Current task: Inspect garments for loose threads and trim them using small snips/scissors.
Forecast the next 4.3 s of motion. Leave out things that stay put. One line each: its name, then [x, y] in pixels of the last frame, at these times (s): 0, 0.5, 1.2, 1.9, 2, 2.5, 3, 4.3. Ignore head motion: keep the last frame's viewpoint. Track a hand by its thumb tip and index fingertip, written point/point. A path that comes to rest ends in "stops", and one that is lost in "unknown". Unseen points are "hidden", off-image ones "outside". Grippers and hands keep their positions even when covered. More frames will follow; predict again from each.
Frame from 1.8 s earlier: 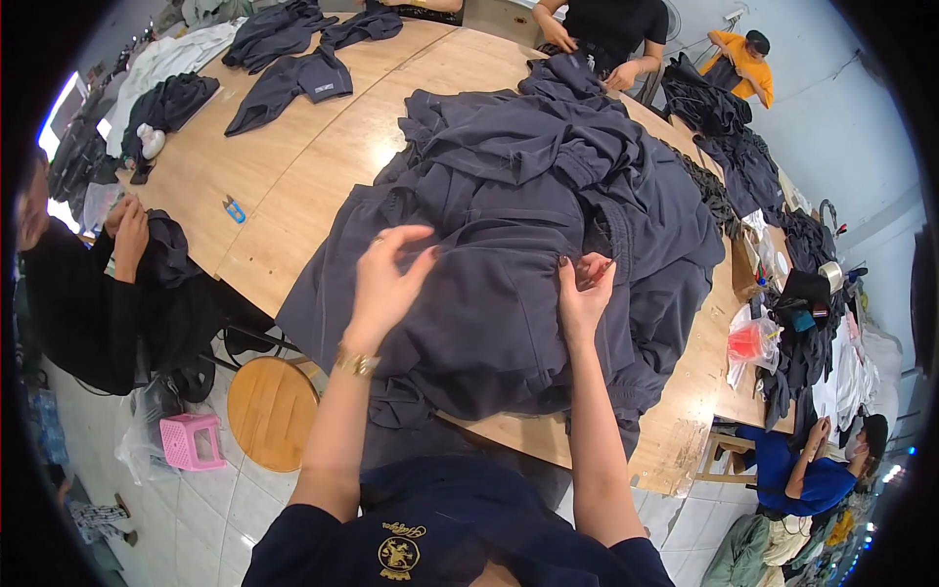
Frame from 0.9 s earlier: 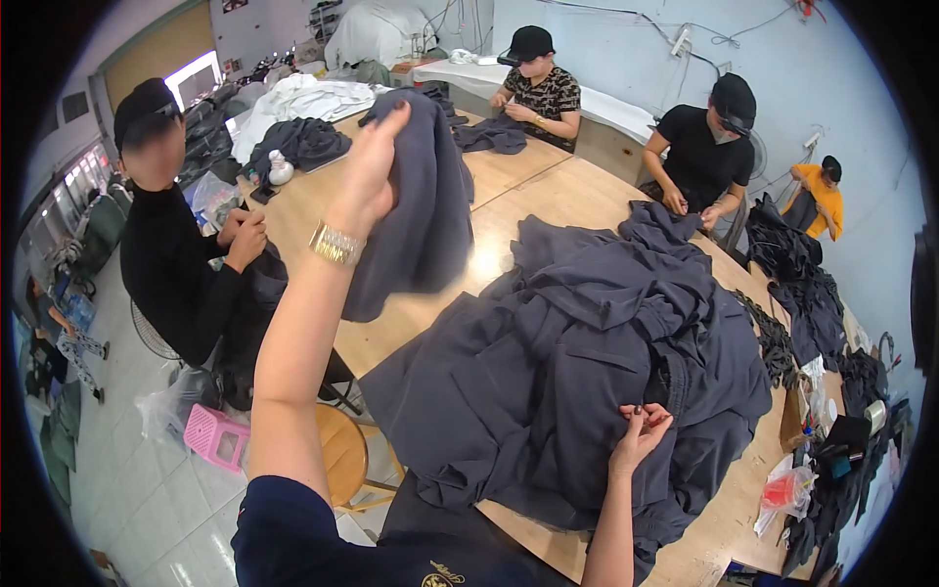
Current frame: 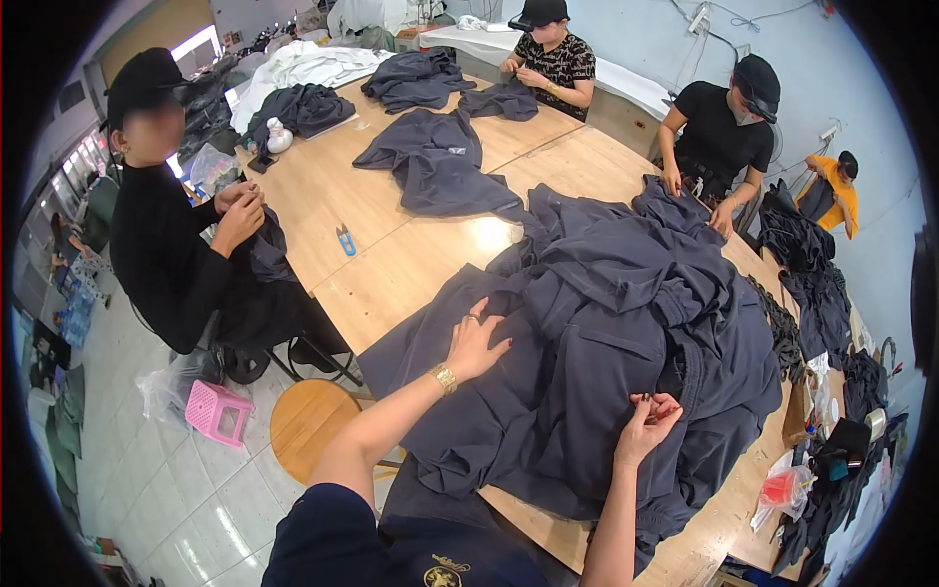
left hand: [507, 342]/[499, 320] [473, 230]/[459, 211] [483, 236]/[470, 215] [483, 238]/[473, 217] [483, 238]/[473, 216] [485, 239]/[478, 215] [493, 240]/[488, 216] [475, 432]/[474, 415]
right hand: [646, 397]/[656, 404] [644, 409]/[648, 410] [645, 419]/[652, 430] [644, 418]/[653, 425] [645, 419]/[653, 424] [646, 416]/[653, 424] [645, 420]/[653, 425] [651, 439]/[662, 452]

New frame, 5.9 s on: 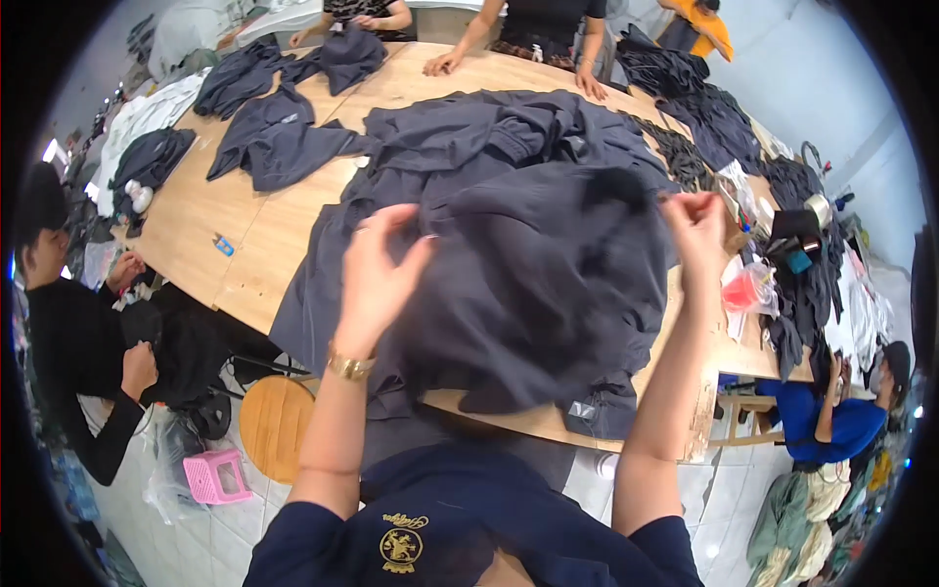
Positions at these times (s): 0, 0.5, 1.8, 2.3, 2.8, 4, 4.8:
dark gray shorts: [528, 286] [510, 281] [516, 308] [510, 305] [511, 303] [516, 298] [522, 305]
red thread snips: hidden [624, 289] [550, 327] [524, 331] [524, 329] [641, 227] [659, 275]
left hand: [425, 240]/[407, 212] [459, 258]/[451, 239] [513, 309]/[514, 281] [498, 317]/[497, 306] [501, 318]/[503, 309] [418, 265]/[407, 247] [444, 260]/[432, 237]
right hand: [675, 205]/[687, 204] [589, 282]/[613, 292] [534, 330]/[551, 337] [512, 340]/[532, 348] [515, 340]/[534, 348] [626, 225]/[641, 239] [622, 260]/[635, 276]

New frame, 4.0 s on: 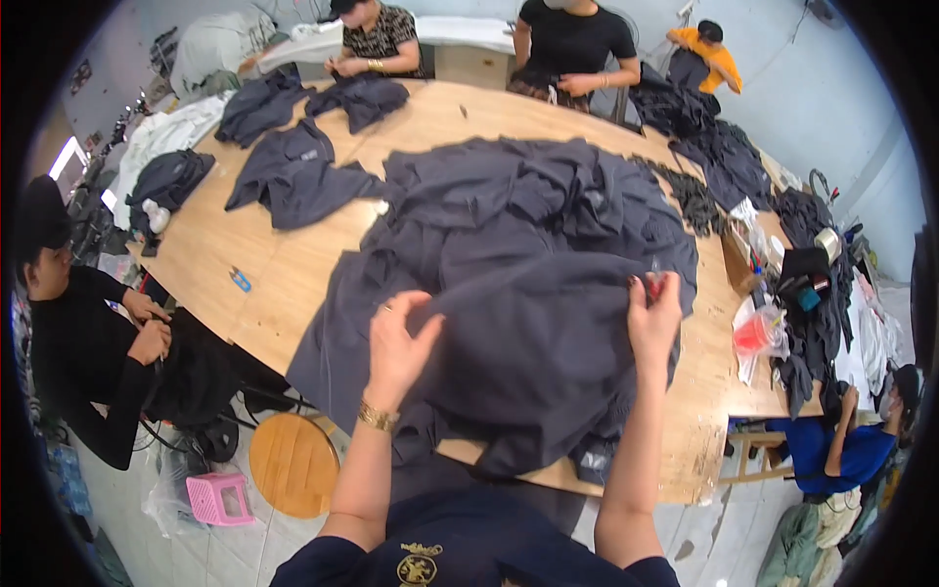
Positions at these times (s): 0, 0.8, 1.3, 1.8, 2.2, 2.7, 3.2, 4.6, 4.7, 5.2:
dark gray shorts: [531, 352] [536, 357] [534, 357] [533, 361] [534, 364] [527, 361] [525, 362] [493, 360] [490, 361] [510, 353]
red thread snips: [654, 282] [671, 331] [593, 327] [580, 315] [566, 335] [555, 334] [541, 336] [552, 366] [528, 374] [487, 365]
left hand: [436, 320]/[425, 303] [461, 315]/[449, 292] [502, 305]/[500, 293] [522, 331]/[518, 320] [522, 335]/[517, 326] [516, 331]/[512, 319] [515, 334]/[514, 321] [386, 323]/[399, 329] [396, 328]/[413, 333] [409, 336]/[442, 331]
right hand: [639, 280]/[654, 293] [635, 317]/[647, 333] [564, 320]/[583, 327] [544, 321]/[563, 325] [554, 331]/[563, 330] [547, 346]/[565, 348] [542, 349]/[559, 347] [514, 371]/[537, 375] [496, 372]/[518, 372] [479, 378]/[502, 372]

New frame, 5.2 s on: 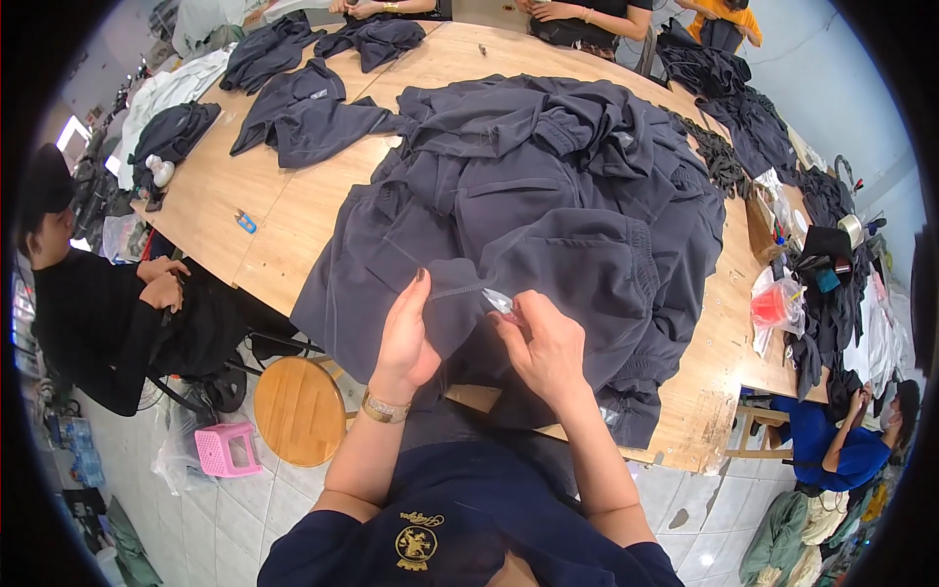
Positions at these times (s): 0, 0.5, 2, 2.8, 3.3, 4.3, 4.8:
dark gray shorts: [528, 293] [526, 290] [526, 287] [566, 306] [577, 312] [572, 307] [570, 304]
red thread snips: [503, 305] [498, 303] [499, 297] [677, 278] [668, 299] [636, 287] [619, 354]
left hand: [420, 271]/[455, 267] [429, 275]/[463, 271] [429, 273]/[463, 270] [494, 278]/[498, 269] [517, 286]/[521, 276] [546, 283]/[544, 274] [542, 281]/[532, 271]
right hand: [494, 319]/[519, 314] [501, 315]/[519, 304] [504, 313]/[523, 304] [645, 266]/[660, 282] [647, 285]/[672, 290] [587, 294]/[615, 297] [571, 394]/[608, 369]

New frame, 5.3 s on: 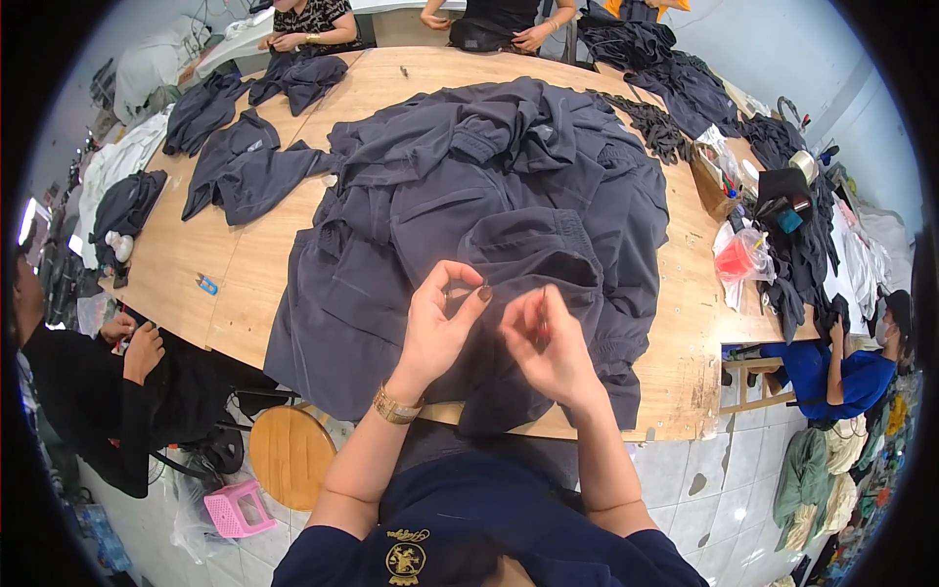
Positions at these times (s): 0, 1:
right hand: [509, 334]/[529, 320] [522, 326]/[553, 317]

